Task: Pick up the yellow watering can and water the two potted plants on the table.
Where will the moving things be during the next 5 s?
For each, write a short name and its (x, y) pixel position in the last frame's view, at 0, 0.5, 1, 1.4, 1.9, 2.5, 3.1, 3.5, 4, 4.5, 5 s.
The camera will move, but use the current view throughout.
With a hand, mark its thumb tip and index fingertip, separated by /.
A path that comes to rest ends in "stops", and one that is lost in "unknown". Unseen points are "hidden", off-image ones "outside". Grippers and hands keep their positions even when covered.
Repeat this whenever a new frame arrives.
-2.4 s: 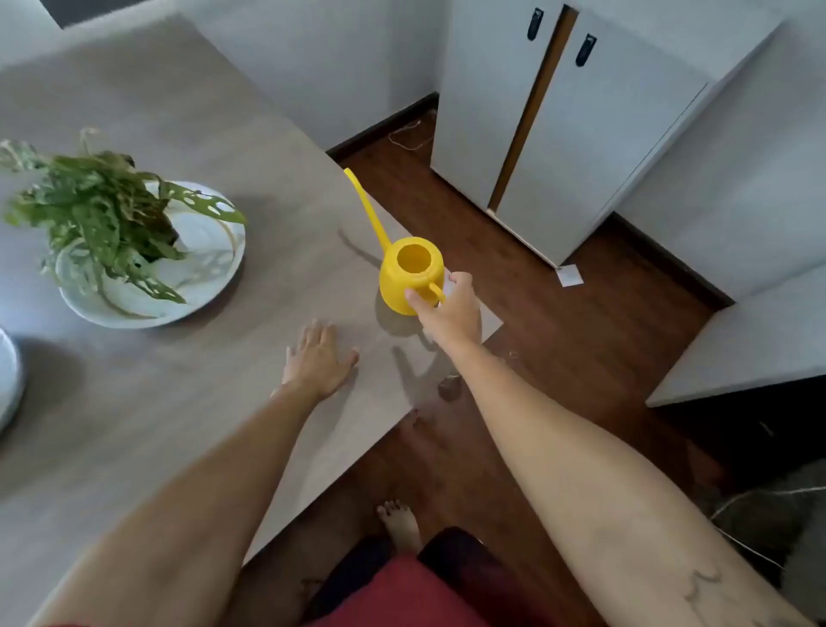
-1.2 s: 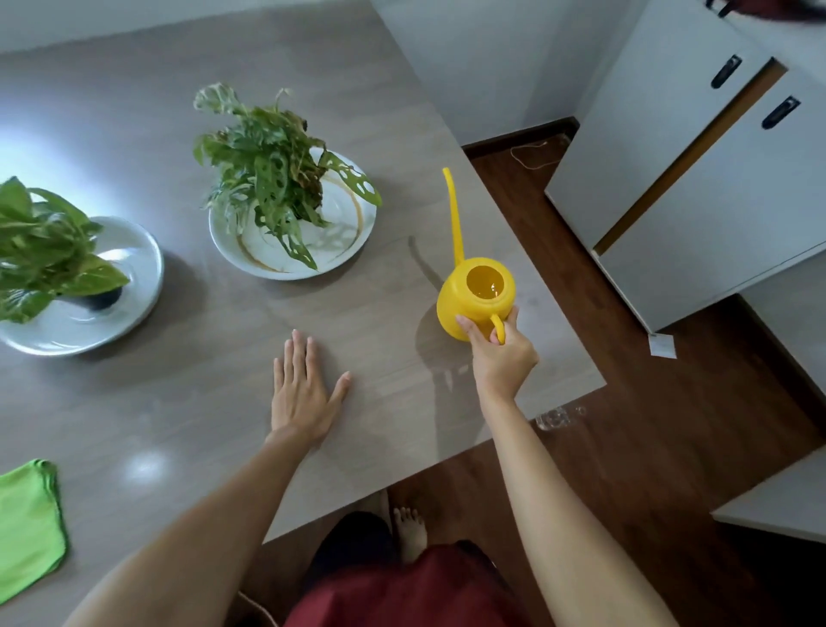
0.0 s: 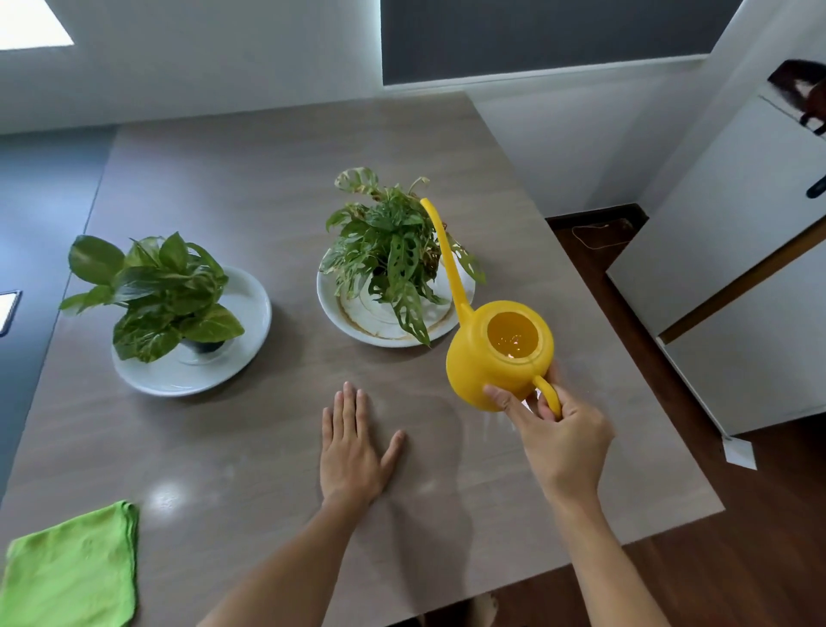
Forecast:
yellow watering can: (498, 354) (483, 345) (487, 343) (492, 347) (490, 353) (477, 358) (457, 346) (451, 326) (448, 309) (458, 301) (470, 300)
right hand: (493, 391)/(525, 362) (474, 384)/(510, 362) (478, 379)/(511, 366) (482, 375)/(514, 371) (483, 384)/(509, 374) (470, 389)/(507, 405) (449, 379)/(500, 403) (441, 354)/(495, 381) (438, 331)/(494, 358) (449, 322)/(498, 345) (459, 320)/(511, 346)

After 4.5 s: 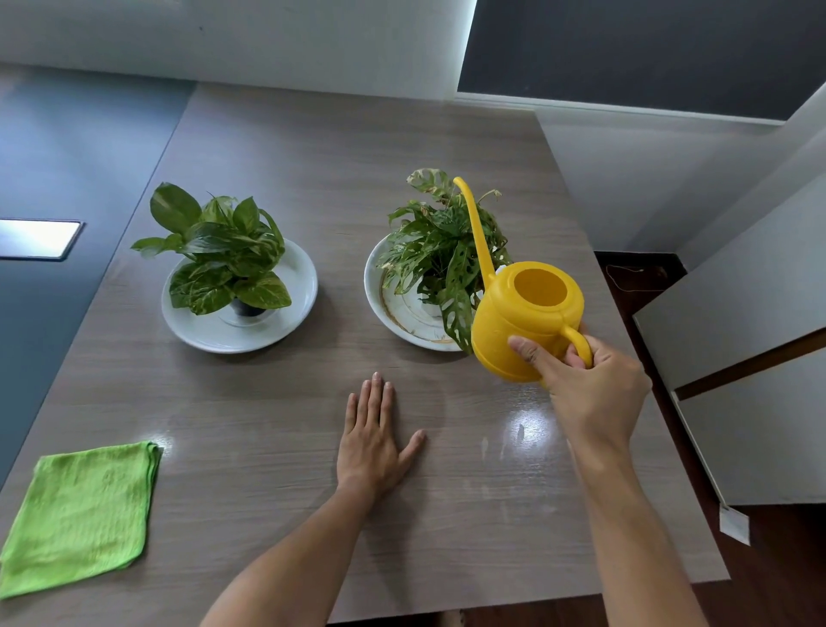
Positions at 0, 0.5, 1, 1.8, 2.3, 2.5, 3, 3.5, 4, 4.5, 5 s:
yellow watering can: (527, 319) (539, 321) (554, 328) (578, 363) (573, 376) (564, 375) (542, 358) (518, 337) (481, 322) (414, 312) (322, 320)
left hand: (420, 428)/(384, 381) (420, 429)/(385, 381) (421, 429)/(384, 382) (420, 429)/(384, 383) (419, 430)/(384, 383) (420, 429)/(384, 383) (419, 428)/(384, 382) (419, 428)/(383, 383) (369, 416)/(332, 382) (299, 439)/(247, 415) (244, 421)/(193, 397)
right hand: (513, 338)/(559, 370) (523, 338)/(572, 374) (539, 343)/(580, 377) (562, 379)/(608, 418) (557, 396)/(607, 441) (546, 397)/(597, 440) (524, 378)/(574, 418) (500, 360)/(556, 401) (466, 348)/(521, 385) (400, 339)/(442, 346) (307, 352)/(349, 355)

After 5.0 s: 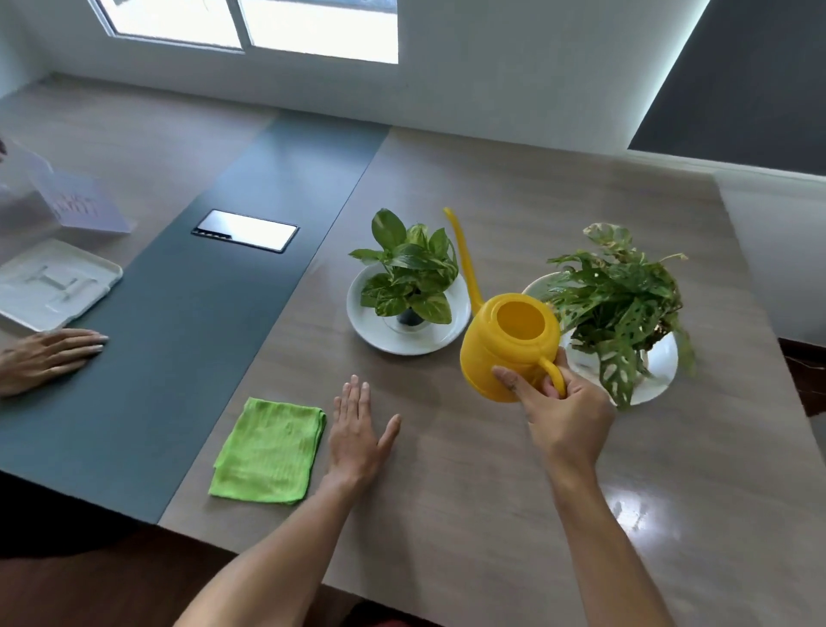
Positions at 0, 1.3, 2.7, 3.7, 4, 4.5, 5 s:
yellow watering can: (510, 345) (460, 352) (445, 365) (481, 377) (481, 369) (472, 353) (468, 337)
right hand: (495, 369)/(524, 381) (443, 373)/(492, 412) (431, 390)/(479, 429) (465, 399)/(508, 436) (463, 391)/(506, 419) (459, 375)/(505, 412) (454, 358)/(502, 394)

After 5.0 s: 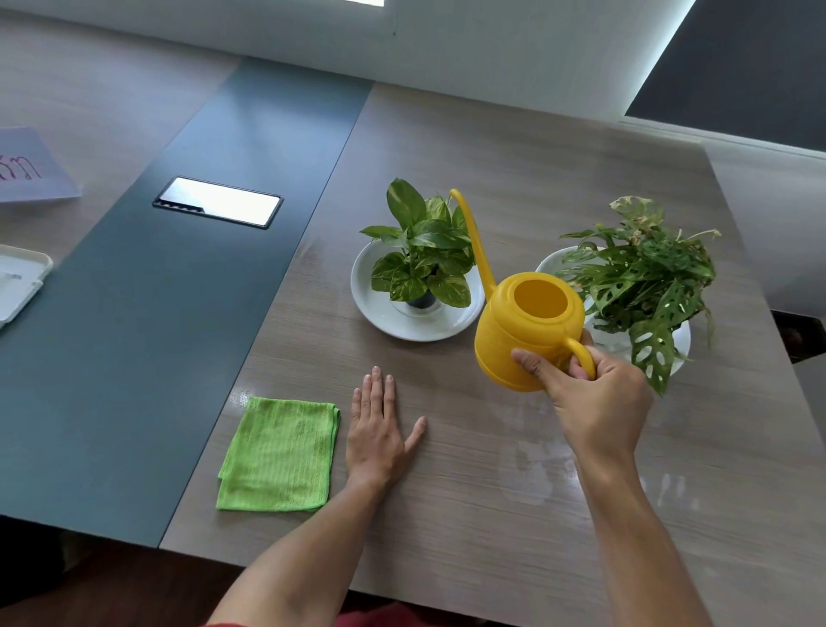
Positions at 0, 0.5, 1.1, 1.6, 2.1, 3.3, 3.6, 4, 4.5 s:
yellow watering can: (528, 330) (523, 320) (516, 316) (512, 315) (511, 316) (506, 331) (510, 323) (517, 316) (532, 330)
right hand: (514, 354)/(570, 392) (511, 343)/(563, 381) (505, 337)/(555, 372) (500, 337)/(553, 370) (500, 339)/(551, 374) (497, 357)/(547, 393) (502, 348)/(546, 378) (504, 337)/(552, 368) (520, 351)/(564, 382)

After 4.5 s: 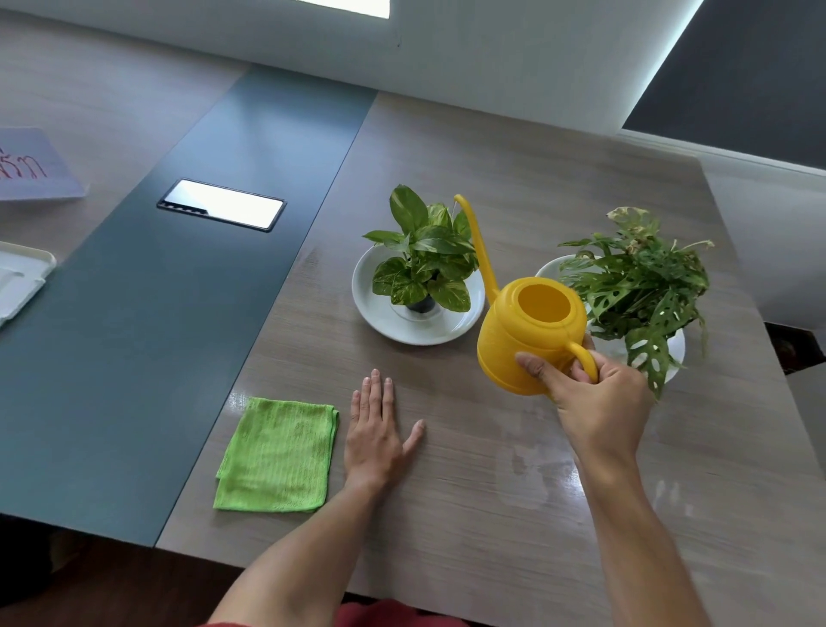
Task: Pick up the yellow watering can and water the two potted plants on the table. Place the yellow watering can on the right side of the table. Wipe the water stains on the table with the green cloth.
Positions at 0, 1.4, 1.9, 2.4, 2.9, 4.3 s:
yellow watering can: (530, 334) outside outside outside outside outside
green cloth: (276, 454) (276, 454) hidden hidden hidden (286, 430)
left hand: (420, 419)/(384, 381) (705, 556)/(673, 490) (736, 580)/(696, 509) (735, 581)/(693, 510) (737, 577)/(694, 506) (325, 429)/(320, 393)
right hand: (519, 354)/(561, 385) outside outside outside outside (445, 450)/(453, 418)

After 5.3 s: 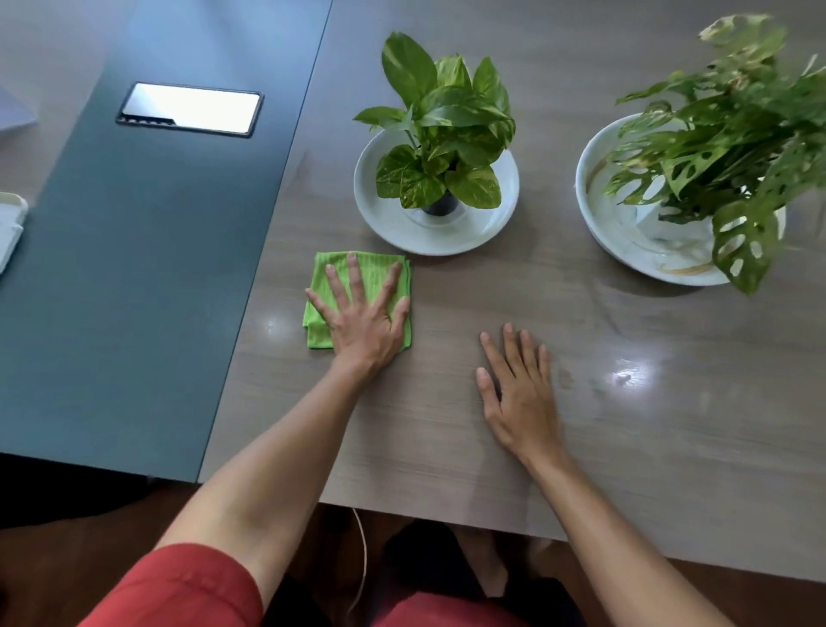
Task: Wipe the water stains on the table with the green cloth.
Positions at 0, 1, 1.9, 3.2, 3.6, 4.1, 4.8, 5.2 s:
green cloth: (359, 300) outside outside outside outside outside outside outside
left hand: (403, 298)/(393, 263) (764, 375)/(754, 333) (646, 337)/(637, 299) (644, 338)/(637, 301) (646, 339)/(637, 300) (644, 339)/(639, 302) (646, 384)/(633, 341) (651, 385)/(638, 342)
right hand: (484, 370)/(488, 335) outside (722, 373)/(747, 348) (738, 367)/(762, 340) outside (724, 338)/(746, 310) (806, 319)/outside (768, 411)/(787, 375)

